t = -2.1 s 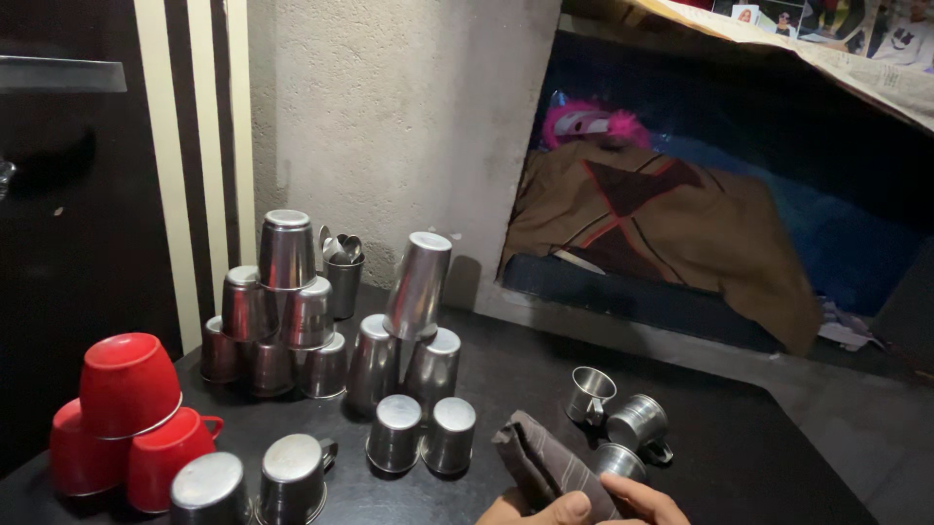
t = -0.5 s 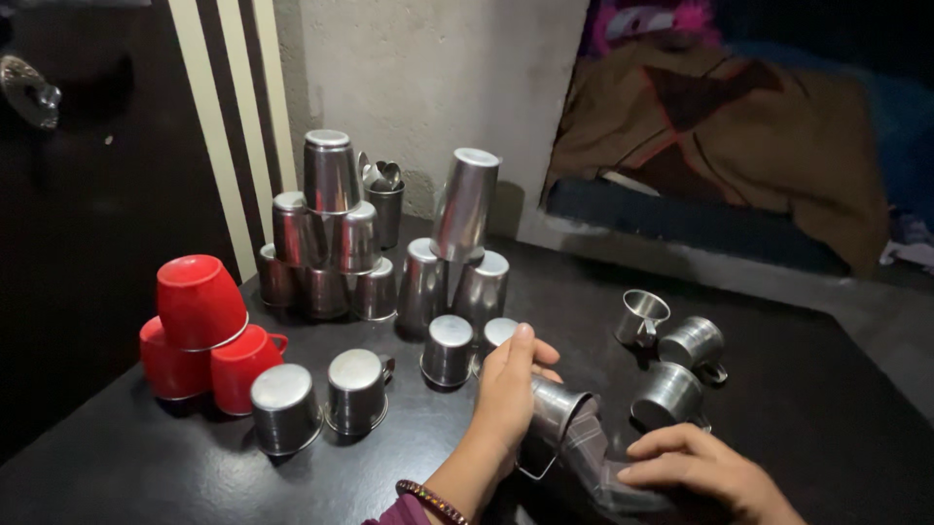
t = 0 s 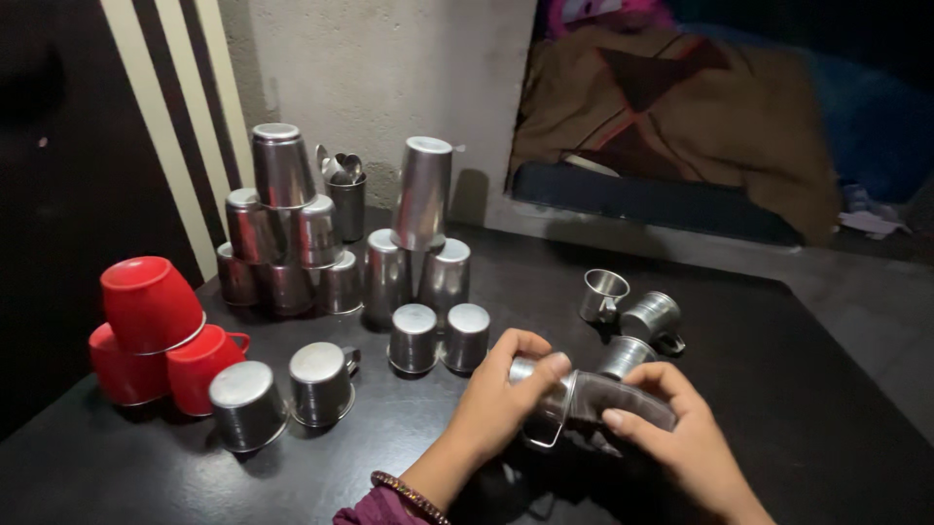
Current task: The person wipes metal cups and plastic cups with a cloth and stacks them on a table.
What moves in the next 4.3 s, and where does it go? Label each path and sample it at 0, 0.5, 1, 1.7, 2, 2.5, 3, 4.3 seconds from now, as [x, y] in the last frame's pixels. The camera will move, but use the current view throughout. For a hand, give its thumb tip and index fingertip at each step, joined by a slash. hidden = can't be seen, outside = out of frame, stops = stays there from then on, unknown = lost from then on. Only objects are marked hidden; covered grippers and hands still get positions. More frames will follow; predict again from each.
small steel cup with handle: [543, 394] [551, 381] [560, 368] [511, 351] [539, 377] [549, 387] [527, 390] [528, 389]
dark plaid cloth: [616, 405] [615, 405] [624, 391] [605, 372] [591, 395] [606, 412] [579, 411] [586, 398]
left hand: [556, 357]/[547, 354] [536, 373]/[542, 350] [555, 372]/[538, 329] [496, 325]/[510, 352] [522, 341]/[539, 376] [555, 387]/[534, 353] [521, 352]/[522, 379] [522, 346]/[531, 372]
right hand: [611, 411]/[621, 389] [612, 414]/[607, 383] [608, 398]/[616, 369] [655, 419]/[652, 366] [615, 431]/[608, 385] [607, 405]/[589, 391] [580, 434]/[584, 379] [579, 417]/[578, 381]

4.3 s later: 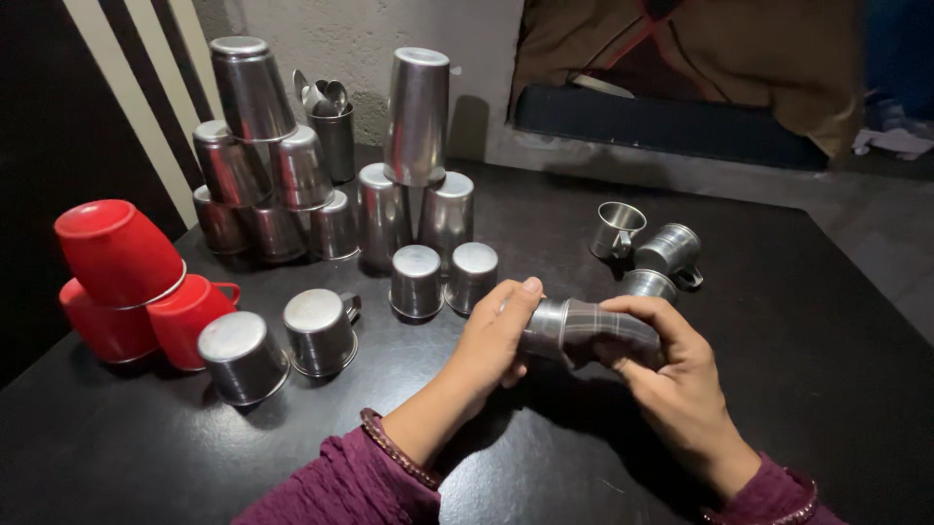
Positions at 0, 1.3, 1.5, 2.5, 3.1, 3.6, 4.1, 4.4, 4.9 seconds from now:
small steel cup with handle: [540, 328] [519, 329] [542, 320] [565, 309] [556, 317] [554, 318] [570, 334] [560, 340] [532, 358]
dark plaid cloth: [606, 335] [642, 287] [649, 288] [601, 366] [632, 333] [590, 345] [602, 357] [602, 360] [631, 361]
left hand: [533, 281]/[542, 310] [491, 278]/[533, 292] [529, 291]/[535, 285] [572, 317]/[537, 269] [562, 348]/[560, 280] [570, 334]/[560, 280] [568, 360]/[581, 301] [572, 357]/[566, 303] [524, 296]/[560, 308]
right hand: [598, 356]/[597, 318] [706, 299]/[675, 290] [710, 298]/[678, 293] [627, 382]/[609, 319] [666, 369]/[650, 307] [622, 377]/[590, 307] [637, 391]/[594, 302] [637, 374]/[605, 318] [654, 393]/[627, 339]

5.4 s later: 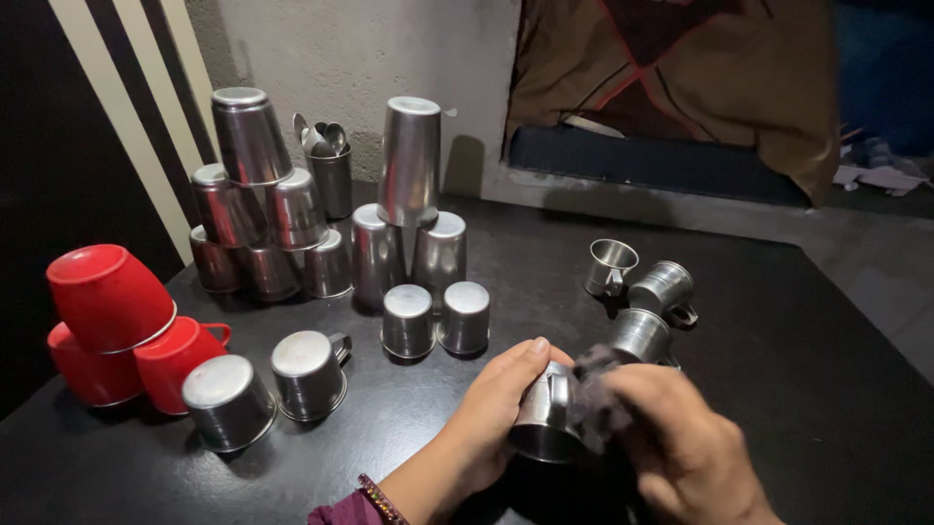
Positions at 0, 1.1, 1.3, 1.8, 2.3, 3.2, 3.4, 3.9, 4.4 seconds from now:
small steel cup with handle: [547, 416] [549, 448] [547, 447] [469, 305] [431, 278] [561, 389] [565, 390] [572, 398] [560, 382]
dark plaid cloth: [601, 400] [589, 457] [581, 453] [608, 432] [612, 421] [625, 405] [629, 408] [630, 413] [629, 404]
left hand: [543, 342]/[573, 369] [561, 356]/[563, 415] [562, 359]/[567, 411] [478, 300]/[461, 269] [454, 285]/[412, 234] [586, 419]/[552, 356] [592, 426]/[554, 359] [606, 434]/[563, 369] [602, 413]/[549, 361]
right hand: [632, 446]/[614, 375] [597, 499]/[563, 441] [603, 498]/[566, 427] [630, 478]/[585, 398] [634, 465]/[591, 393] [656, 437]/[619, 372] [631, 430]/[618, 375] [615, 452]/[614, 375] [621, 444]/[615, 366]

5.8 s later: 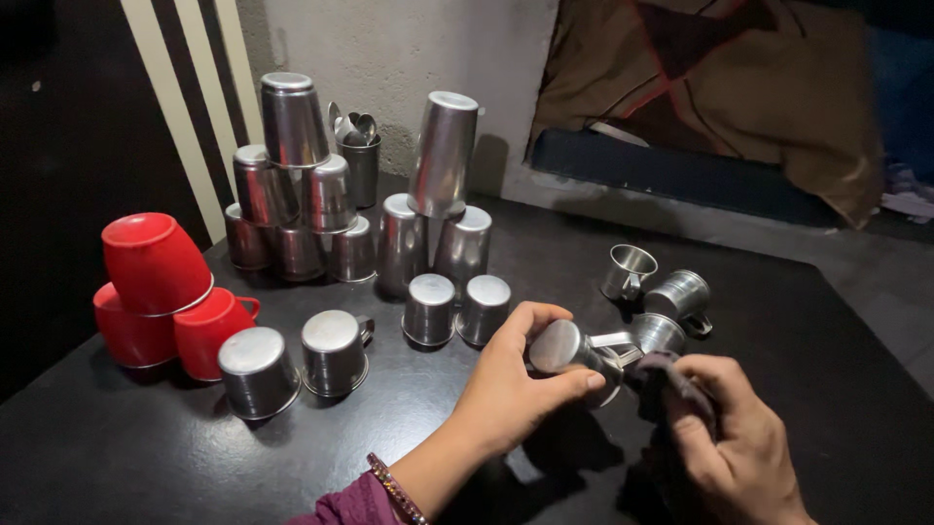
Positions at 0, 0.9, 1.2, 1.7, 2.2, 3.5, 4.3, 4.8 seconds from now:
small steel cup with handle: [576, 360] [589, 378] [579, 362] [578, 357] [587, 393] [591, 426] [576, 425] [583, 419]
dark plaid cloth: [671, 397] [643, 405] [647, 410] [668, 397] [667, 418] [677, 439] [647, 442] [653, 422]
left hand: [598, 383]/[569, 321] [620, 411]/[582, 345] [608, 385]/[564, 330] [606, 382]/[565, 325] [562, 343]/[599, 350] [592, 375]/[604, 392] [569, 359]/[596, 393] [570, 357]/[577, 403]
right hand: [670, 400]/[670, 371] [623, 426]/[640, 371] [637, 423]/[637, 379] [627, 401]/[647, 372] [631, 425]/[630, 391] [682, 433]/[622, 403] [607, 489]/[595, 388] [619, 460]/[608, 393]

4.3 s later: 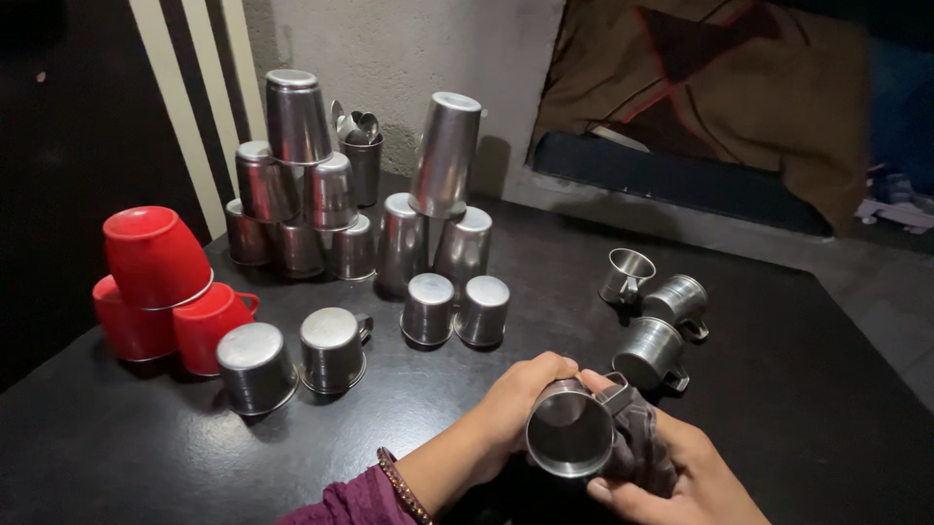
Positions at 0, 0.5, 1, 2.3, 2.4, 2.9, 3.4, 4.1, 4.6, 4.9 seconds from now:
small steel cup with handle: [571, 427] [577, 421] [572, 372] [604, 408] [599, 410] [601, 389] [600, 377] [607, 403] [591, 406] [590, 406]
dark plaid cloth: [641, 445] [646, 425] [675, 402] [648, 441] [645, 434] [672, 404] [668, 414] [664, 430] [652, 424] [660, 413]
left hand: [565, 361]/[590, 395] [565, 359]/[572, 405] [547, 326]/[556, 347] [578, 345]/[589, 375] [578, 350]/[587, 392] [610, 432]/[592, 373] [575, 407]/[612, 363] [614, 447]/[612, 370] [609, 425]/[589, 377] [608, 403]/[577, 390]
right hand: [600, 492]/[590, 390] [612, 462]/[602, 396] [681, 410]/[687, 377] [603, 463]/[607, 405] [607, 461]/[601, 409] [642, 410]/[631, 387] [670, 382]/[645, 370] [655, 401]/[619, 393] [638, 420]/[621, 415] [648, 397]/[633, 379]

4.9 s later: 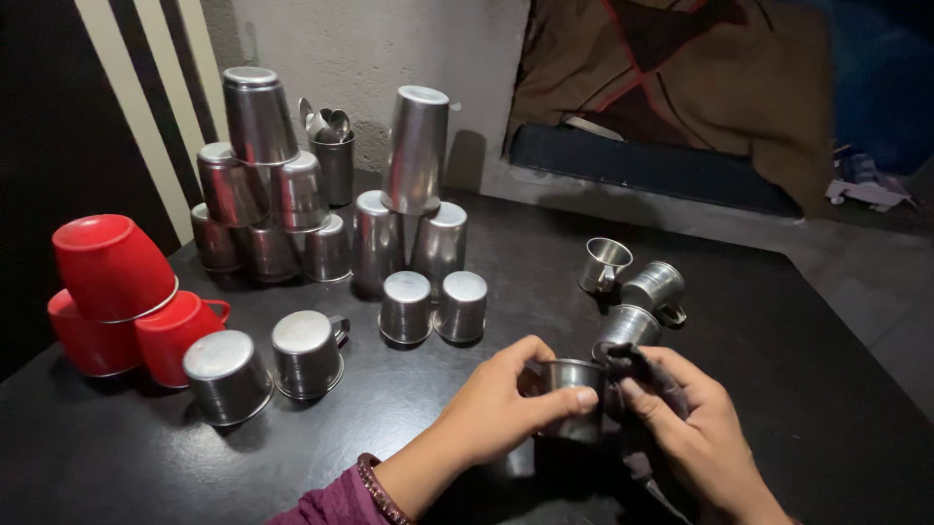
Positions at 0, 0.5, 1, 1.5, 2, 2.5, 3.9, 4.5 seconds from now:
small steel cup with handle: [568, 398] [587, 379] [566, 347] [567, 363] [566, 362] [566, 373] [560, 381] [558, 379]
dark plaid cloth: [639, 401] [638, 380] [579, 430] [639, 379] [632, 381] [620, 393] [607, 407] [624, 388]
left hand: [585, 395]/[556, 382] [576, 372]/[573, 397] [556, 348]/[563, 375] [537, 342]/[574, 378] [534, 337]/[571, 378] [572, 374]/[571, 404] [562, 373]/[573, 390] [561, 365]/[576, 387]
right hand: [626, 386]/[612, 369] [649, 408]/[630, 357] [596, 453]/[572, 394] [645, 399]/[637, 356] [644, 402]/[635, 359] [639, 413]/[620, 358] [607, 424]/[601, 372] [633, 407]/[624, 360]

